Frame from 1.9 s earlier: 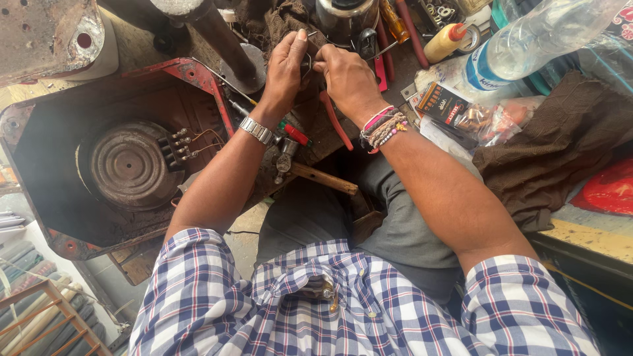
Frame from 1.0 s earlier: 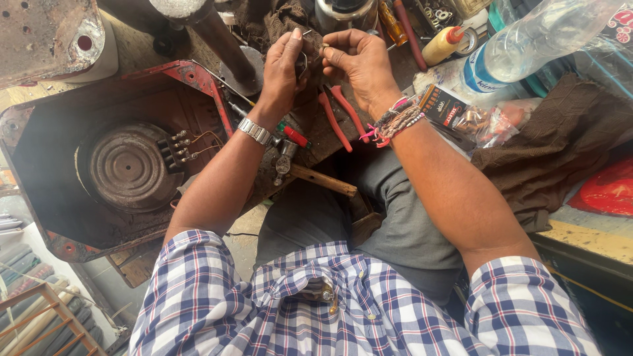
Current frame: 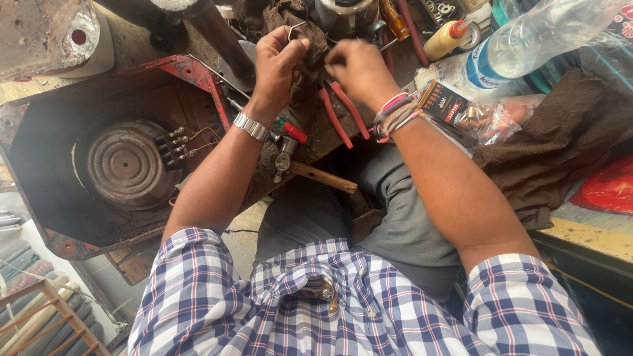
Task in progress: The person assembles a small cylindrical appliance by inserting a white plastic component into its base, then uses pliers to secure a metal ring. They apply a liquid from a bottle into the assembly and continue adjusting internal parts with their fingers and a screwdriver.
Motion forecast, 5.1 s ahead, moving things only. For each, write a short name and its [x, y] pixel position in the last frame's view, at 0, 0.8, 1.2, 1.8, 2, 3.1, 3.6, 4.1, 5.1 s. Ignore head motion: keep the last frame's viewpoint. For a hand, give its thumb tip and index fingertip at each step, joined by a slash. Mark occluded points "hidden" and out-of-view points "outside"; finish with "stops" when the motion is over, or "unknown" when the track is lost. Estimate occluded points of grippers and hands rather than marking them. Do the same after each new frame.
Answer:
small dark part with threaded stud: [300, 54] [310, 59] [304, 59] [300, 56] [305, 56] [314, 46] [312, 42] [312, 43] [295, 33]
thin bent metal clip: [294, 30] [306, 38] [306, 36] [304, 41] [308, 32] [328, 41] hidden hidden [335, 50]
left hand: [304, 41]/[302, 44] [314, 50]/[313, 52] [310, 38]/[314, 49] [291, 28]/[306, 37] [304, 40]/[311, 34] [312, 45]/[313, 49] [305, 38]/[312, 49] [301, 37]/[314, 48] [285, 26]/[296, 36]
right hand: [330, 68]/[330, 61] [324, 61]/[321, 45] [327, 49]/[333, 47] [306, 54]/[313, 51] [318, 54]/[322, 59] [344, 48]/[356, 44] [351, 56]/[351, 58] [323, 39]/[316, 23] unknown

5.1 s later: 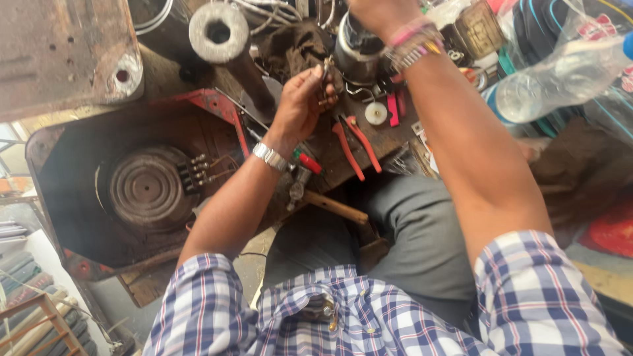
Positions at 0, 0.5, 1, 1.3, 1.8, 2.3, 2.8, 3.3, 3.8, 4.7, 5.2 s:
small dark part with threaded stud: [325, 75] [321, 72] [337, 80] [335, 105] hidden hidden hidden hidden hidden hidden hidden
white plastic bag with red print: hidden hidden [417, 48] [427, 70] [409, 74] [348, 77] [341, 68] [348, 64] [349, 63] [346, 84] [338, 92]
left hand: [317, 69]/[326, 78] [314, 69]/[323, 78] [333, 81]/[339, 84] [341, 111]/[336, 105] [333, 124]/[328, 115] [322, 85]/[330, 73] [318, 74]/[318, 74] [311, 75]/[319, 72] [331, 86]/[337, 83] [324, 93]/[328, 83] [322, 99]/[327, 90]

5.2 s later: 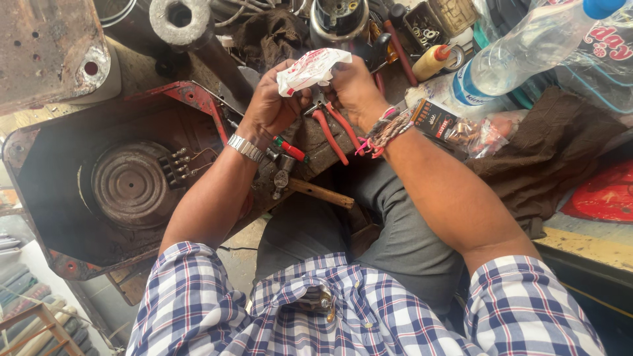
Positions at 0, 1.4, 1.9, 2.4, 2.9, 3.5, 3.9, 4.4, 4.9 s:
white plastic bag with red print: [312, 69] [313, 42] [318, 38] [304, 47] [305, 56] [314, 59] [301, 48] [308, 57] [239, 15]
left hand: [296, 77]/[300, 67] [282, 50]/[289, 61] [312, 76]/[307, 83] [307, 74]/[305, 78] [301, 73]/[308, 74] [314, 81]/[300, 91] [302, 69]/[296, 62] [282, 55]/[281, 54] [287, 60]/[232, 29]
right hand: [322, 67]/[313, 65] [323, 76]/[324, 73] [332, 64]/[335, 60] [321, 71]/[323, 53] [321, 63]/[329, 68] [320, 69]/[329, 62] [309, 71]/[322, 65] [342, 56]/[347, 55] [358, 39]/[367, 41]

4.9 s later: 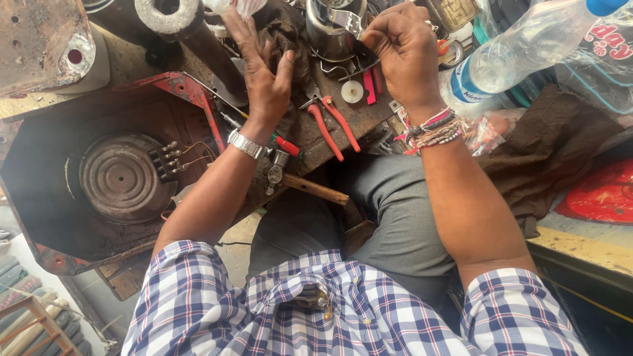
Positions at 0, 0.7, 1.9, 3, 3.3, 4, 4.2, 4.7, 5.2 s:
white plastic bag with red print: [235, 5] [240, 19] stops
shiny curved metal clip: [347, 21] [344, 24] [314, 48] [319, 64] [318, 63] [312, 49] [317, 51] [318, 57] [319, 60]
left hand: [285, 53]/[228, 20] [305, 106]/[301, 97] [312, 67]/[318, 60] [317, 78]/[323, 73] [316, 76]/[320, 71] [302, 57]/[309, 53] [308, 60]/[316, 60] [313, 68]/[322, 67] [315, 68]/[323, 68]
right hand: [360, 31]/[369, 33] [356, 34]/[366, 36] [333, 77]/[334, 67] [327, 80]/[330, 62] [323, 81]/[327, 65] [339, 88]/[335, 84] [345, 59]/[345, 49] [331, 59]/[332, 50] [331, 65]/[328, 54]

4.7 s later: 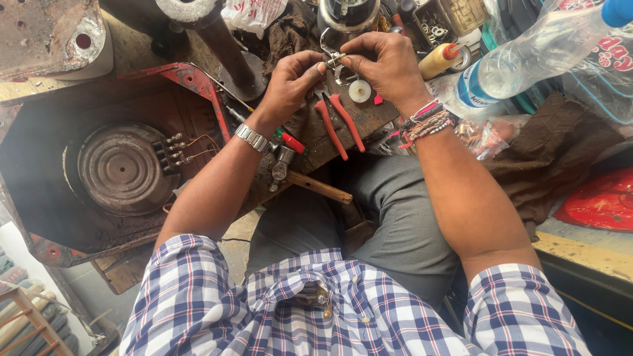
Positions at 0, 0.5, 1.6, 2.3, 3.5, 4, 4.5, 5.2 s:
right hand: [344, 58]/[344, 48] [343, 63]/[341, 53] [344, 54]/[343, 45] [356, 58]/[362, 66] [351, 56]/[352, 49] [344, 59]/[344, 55] [352, 57]/[357, 67] [354, 44]/[357, 50]

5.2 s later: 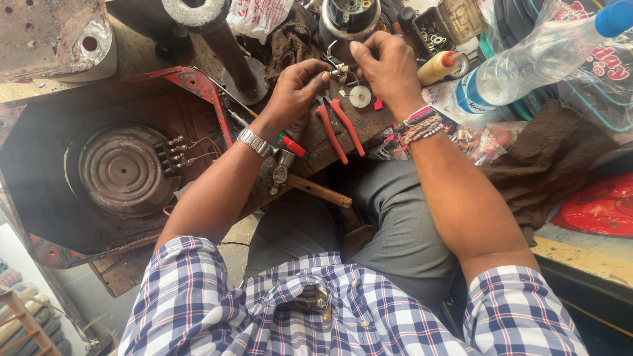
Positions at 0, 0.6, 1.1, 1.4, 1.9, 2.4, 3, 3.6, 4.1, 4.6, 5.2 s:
small dark part with threaded stud: [332, 73] [333, 73] [332, 72] [331, 73] [329, 70] [329, 72] [330, 72] [330, 72] [327, 67] [319, 67] [300, 68]
shiny curved metal clip: [335, 65] [336, 65] [335, 64] [333, 65] [330, 61] [329, 59] [328, 59] [329, 60] [325, 56] [319, 57] [305, 69]
left hand: [328, 76]/[333, 75] [329, 76]/[333, 75] [326, 73]/[332, 73] [327, 73]/[332, 73] [325, 71]/[330, 72] [325, 70]/[331, 71] [324, 71]/[329, 71] [325, 71]/[324, 70] [322, 67]/[324, 72] [316, 59]/[321, 64] [297, 44]/[306, 58]
right hand: [355, 49]/[358, 55] [350, 49]/[359, 55] [345, 56]/[356, 72] [343, 70]/[339, 56] [342, 58]/[344, 53] [338, 66]/[342, 63] [337, 65]/[337, 62] [338, 57]/[339, 78] [334, 56]/[336, 71] [326, 66]/[328, 80] [324, 125]/[340, 101]

